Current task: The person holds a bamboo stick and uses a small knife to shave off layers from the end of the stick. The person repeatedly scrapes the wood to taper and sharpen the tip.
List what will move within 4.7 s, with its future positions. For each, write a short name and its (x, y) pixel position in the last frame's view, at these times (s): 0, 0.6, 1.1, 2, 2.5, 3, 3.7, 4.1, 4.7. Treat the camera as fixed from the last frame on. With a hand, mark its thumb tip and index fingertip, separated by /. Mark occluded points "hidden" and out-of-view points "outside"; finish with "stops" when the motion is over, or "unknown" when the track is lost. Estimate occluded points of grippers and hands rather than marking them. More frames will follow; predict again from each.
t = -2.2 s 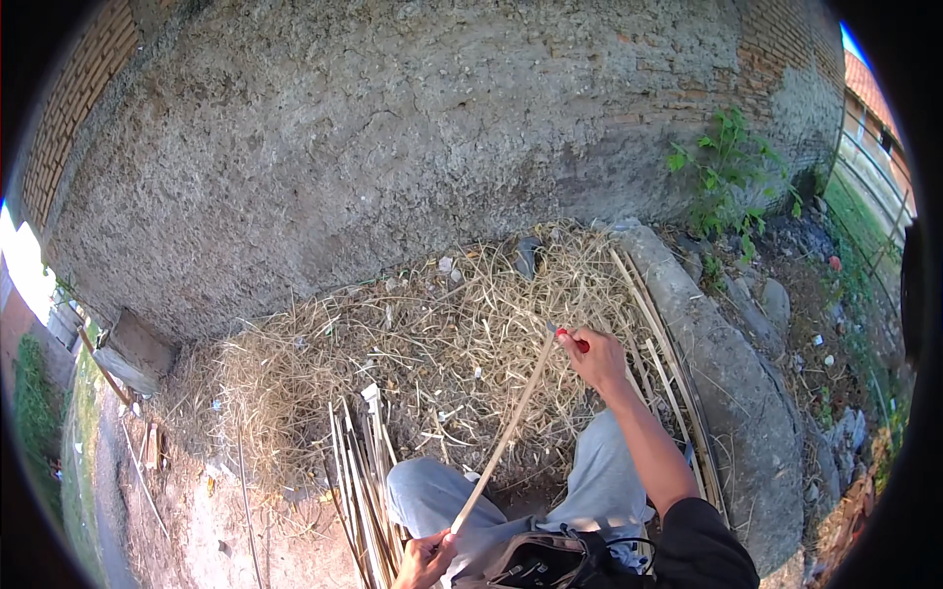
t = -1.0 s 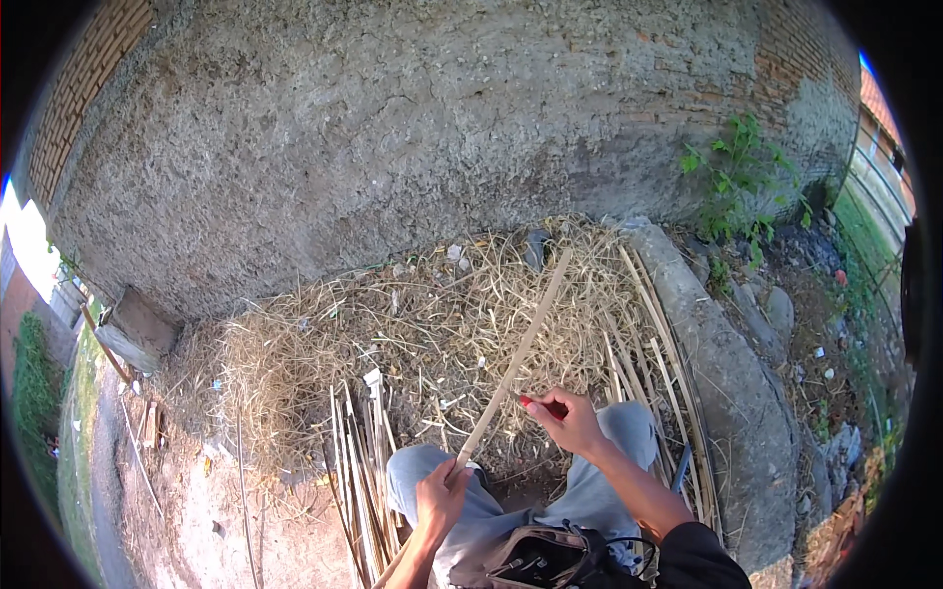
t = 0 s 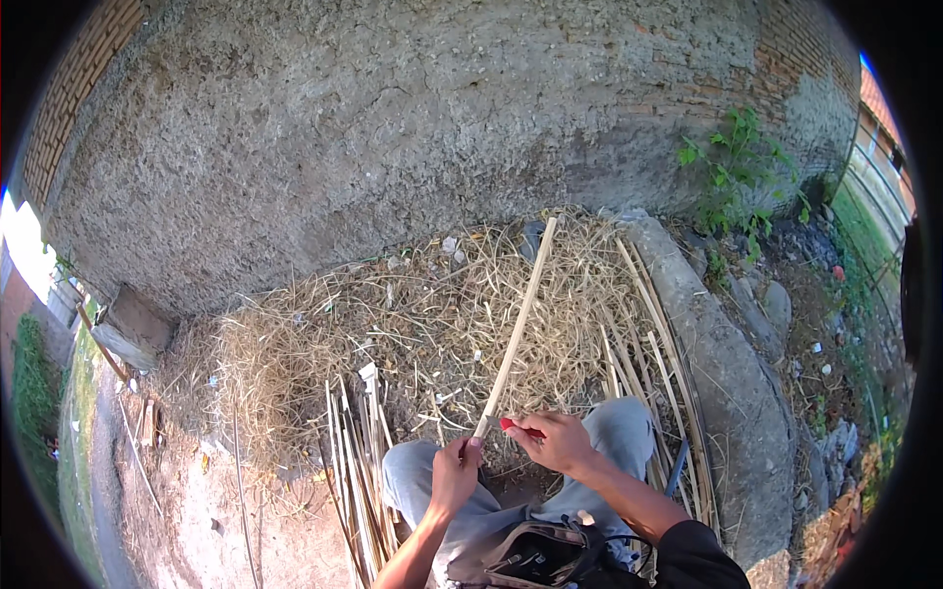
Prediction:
red utility knife: (519, 428) (513, 424) (506, 423) (498, 421) (497, 415) (539, 365) (498, 423) (497, 416) (599, 345)
thin bamboo strip: (505, 368) (511, 368) (503, 368) (495, 366) (494, 365) (509, 396) (501, 370) (496, 373) (491, 397)
left hand: (474, 439)/(480, 447) (479, 442)/(482, 454) (477, 446)/(478, 450) (469, 447)/(470, 453) (465, 454)/(468, 459) (467, 478)/(469, 482) (461, 462)/(459, 464) (460, 465)/(460, 470) (442, 489)/(441, 490)
right hand: (512, 433)/(523, 427) (510, 430)/(522, 425) (504, 430)/(513, 424) (498, 429)/(505, 422) (497, 425)/(506, 420) (538, 374)/(548, 378) (499, 432)/(511, 428) (497, 424)/(508, 418) (592, 343)/(599, 354)

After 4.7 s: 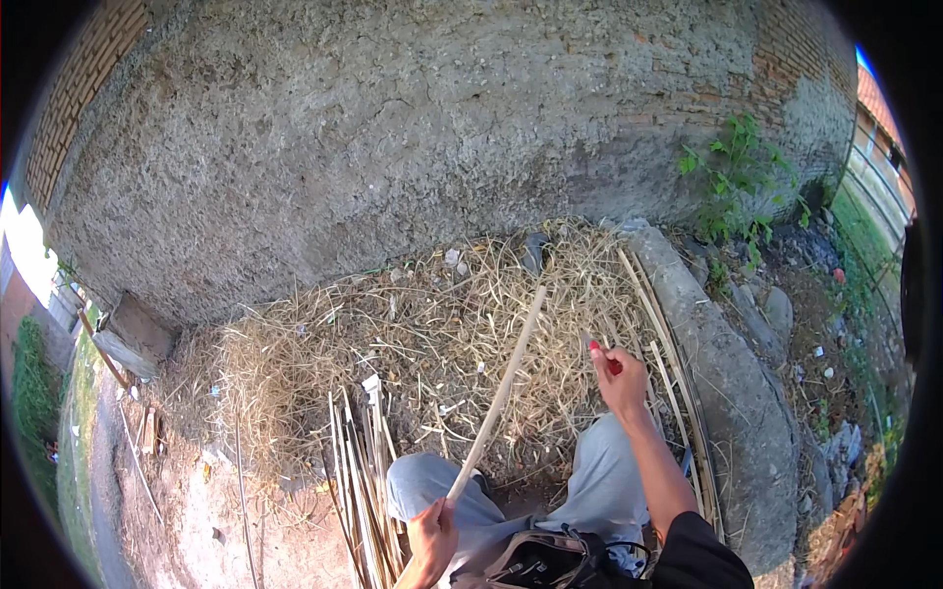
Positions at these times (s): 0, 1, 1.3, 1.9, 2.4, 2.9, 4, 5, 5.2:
red utility knife: (603, 356) (497, 424) (578, 347) (525, 414) (500, 429) (514, 399) (628, 318) (528, 380) (532, 379)
thin bamboo strip: (495, 409) (491, 379) (504, 404) (478, 389) (502, 373) (500, 383) (519, 430) (499, 394) (502, 397)
left hand: (447, 501)/(446, 502) (456, 476)/(456, 478) (456, 495)/(458, 498) (449, 481)/(453, 481) (467, 465)/(466, 465) (465, 475)/(461, 473) (464, 506)/(462, 504) (445, 491)/(450, 495) (449, 494)/(453, 500)
right hand: (596, 355)/(602, 365) (497, 431)/(505, 424) (568, 352)/(576, 358) (518, 416)/(530, 415) (499, 437)/(512, 434) (512, 403)/(521, 399) (625, 315)/(630, 330) (522, 385)/(535, 384) (528, 384)/(540, 384)

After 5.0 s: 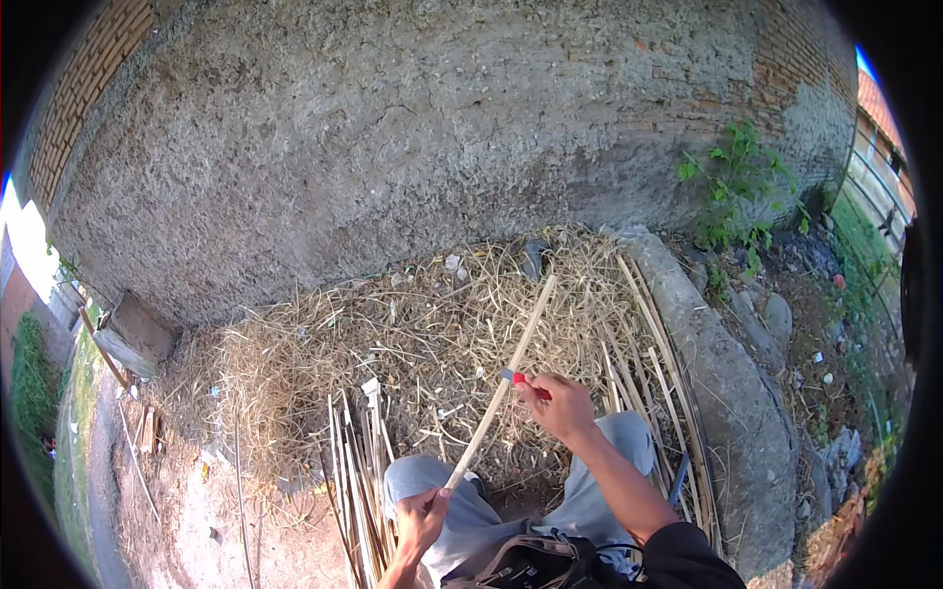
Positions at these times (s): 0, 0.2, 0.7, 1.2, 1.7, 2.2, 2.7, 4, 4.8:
red utility knife: (526, 384) (530, 383) (538, 369) (591, 326) (515, 431) (500, 440) (529, 395) (557, 366) (516, 410)
thin bamboo strip: (498, 398) (500, 400) (488, 427) (457, 462) (459, 413) (495, 402) (497, 426) (455, 416) (500, 383)
left hand: (443, 492)/(448, 496) (447, 495)/(450, 501) (429, 521)/(438, 530) (390, 560)/(396, 574) (432, 500)/(447, 506) (470, 467)/(484, 472) (462, 504)/(473, 511) (433, 485)/(439, 487) (473, 440)/(483, 457)
right hand: (520, 389)/(533, 388) (526, 388)/(538, 388) (531, 377)/(542, 377) (581, 328)/(592, 339) (507, 432)/(520, 429) (498, 448)/(511, 443) (523, 398)/(534, 397) (551, 370)/(561, 368) (510, 415)/(520, 410)

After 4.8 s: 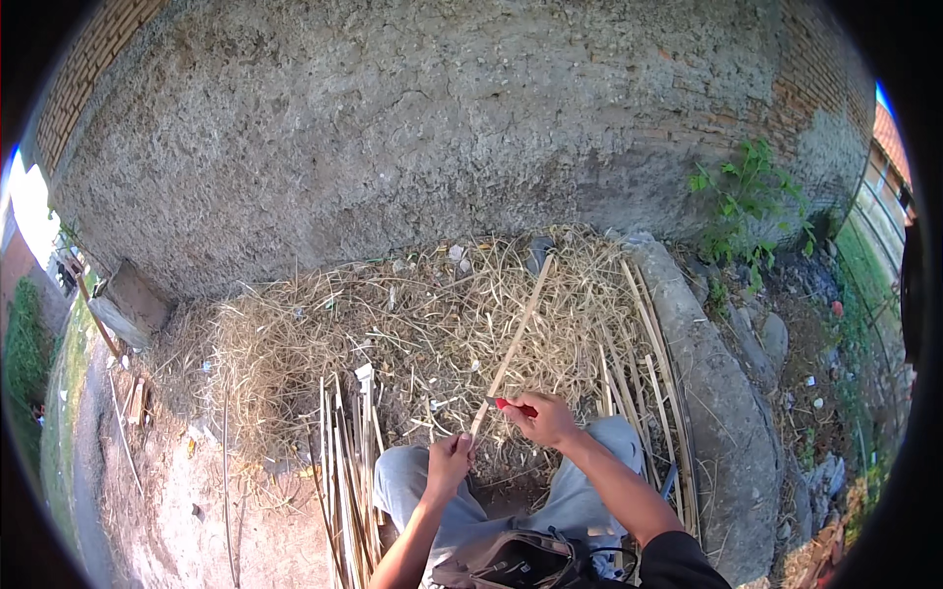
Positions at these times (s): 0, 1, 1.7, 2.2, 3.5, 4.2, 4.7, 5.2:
red utility knife: (513, 406) (589, 374) (596, 376) (595, 368) (647, 544) (629, 531) (629, 531) (632, 522)
thin bamboo strip: (498, 378) (477, 402) (479, 414) (481, 417) (349, 504) hidden hidden hidden
left hand: (467, 434)/(476, 451) (455, 433)/(443, 421) (459, 436)/(448, 423) (450, 447)/(443, 437) (344, 523)/(336, 517) (414, 541)/(406, 538) (417, 537)/(411, 535) (422, 538)/(416, 536)
right hand: (507, 411)/(517, 407) (583, 351)/(577, 357) (601, 351)/(589, 361) (586, 348)/(578, 359) (635, 544)/(637, 551) (615, 536)/(630, 542) (614, 532)/(622, 541) (621, 525)/(630, 531)

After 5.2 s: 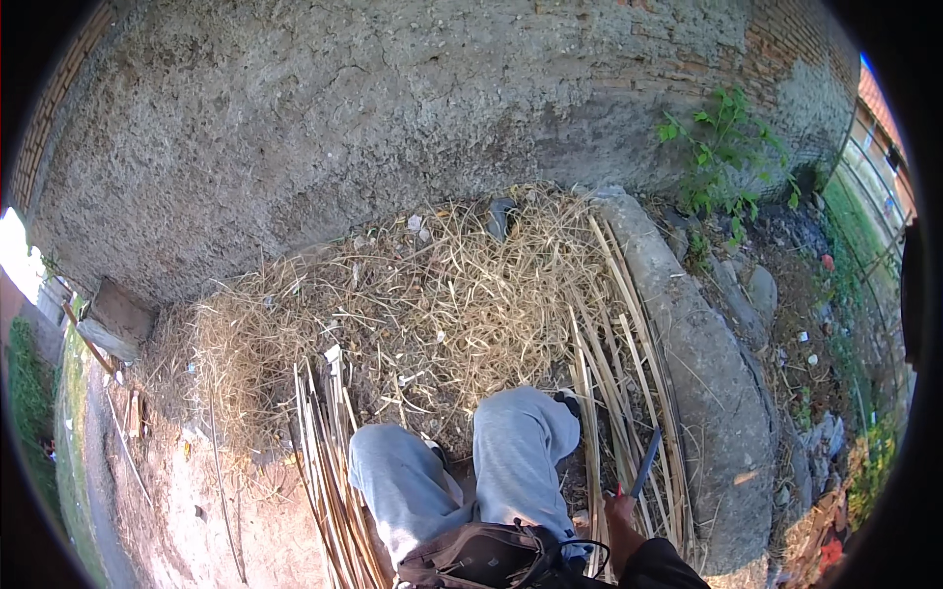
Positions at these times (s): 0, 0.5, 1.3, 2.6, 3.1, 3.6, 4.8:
red utility knife: (617, 492) (636, 452) (614, 464) (600, 468) (617, 470) (668, 385) (629, 317)
long pale bamboo strip: hidden hidden hidden hidden (612, 435) (650, 353) (530, 323)
left hand: (403, 517)/(398, 515) (408, 518)/(404, 517) (415, 522)/(412, 521) (410, 526)/(409, 525) (405, 532)/(406, 531) (358, 528)/(357, 525) (335, 368)/(336, 355)
right hand: (605, 495)/(615, 501) (628, 457)/(636, 453) (607, 471)/(616, 470) (588, 471)/(593, 476) (611, 472)/(606, 476) (655, 382)/(652, 386) (657, 299)/(644, 279)

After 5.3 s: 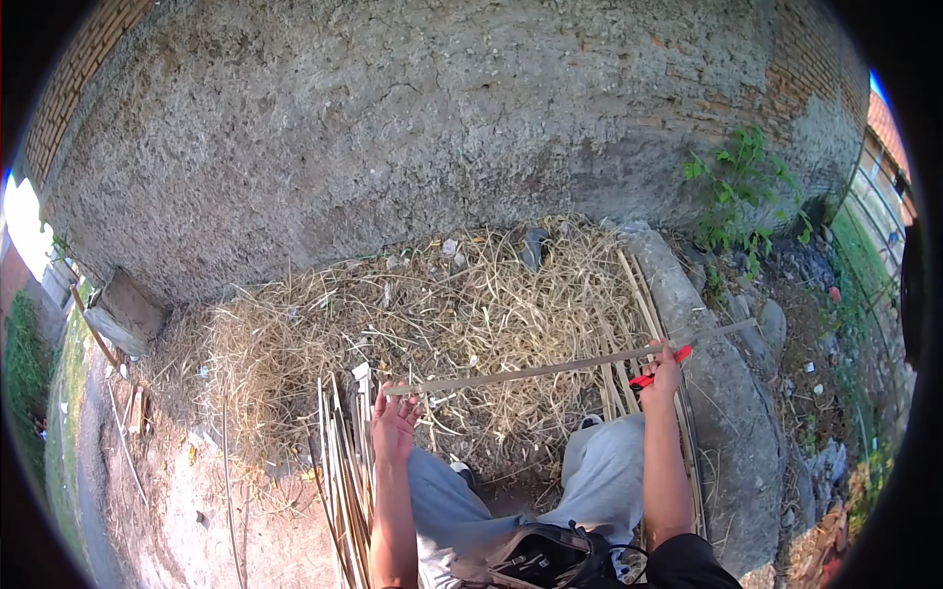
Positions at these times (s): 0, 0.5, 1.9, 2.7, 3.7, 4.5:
red utility knife: (663, 367) (661, 369) (587, 360) (573, 359) (522, 396) (552, 361)
long pale bamboo strip: (578, 364) (581, 368) (517, 379) (502, 405) (490, 413) (483, 449)
left hand: (389, 396)/(390, 386) (379, 398)/(383, 400) (482, 414)/(485, 397) (499, 432)/(487, 403) (480, 435)/(484, 445) (461, 492)/(464, 506)
right hand: (669, 343)/(661, 339) (662, 335)/(658, 349) (572, 343)/(570, 351) (549, 350)/(546, 349) (526, 397)/(529, 394) (552, 359)/(552, 364)

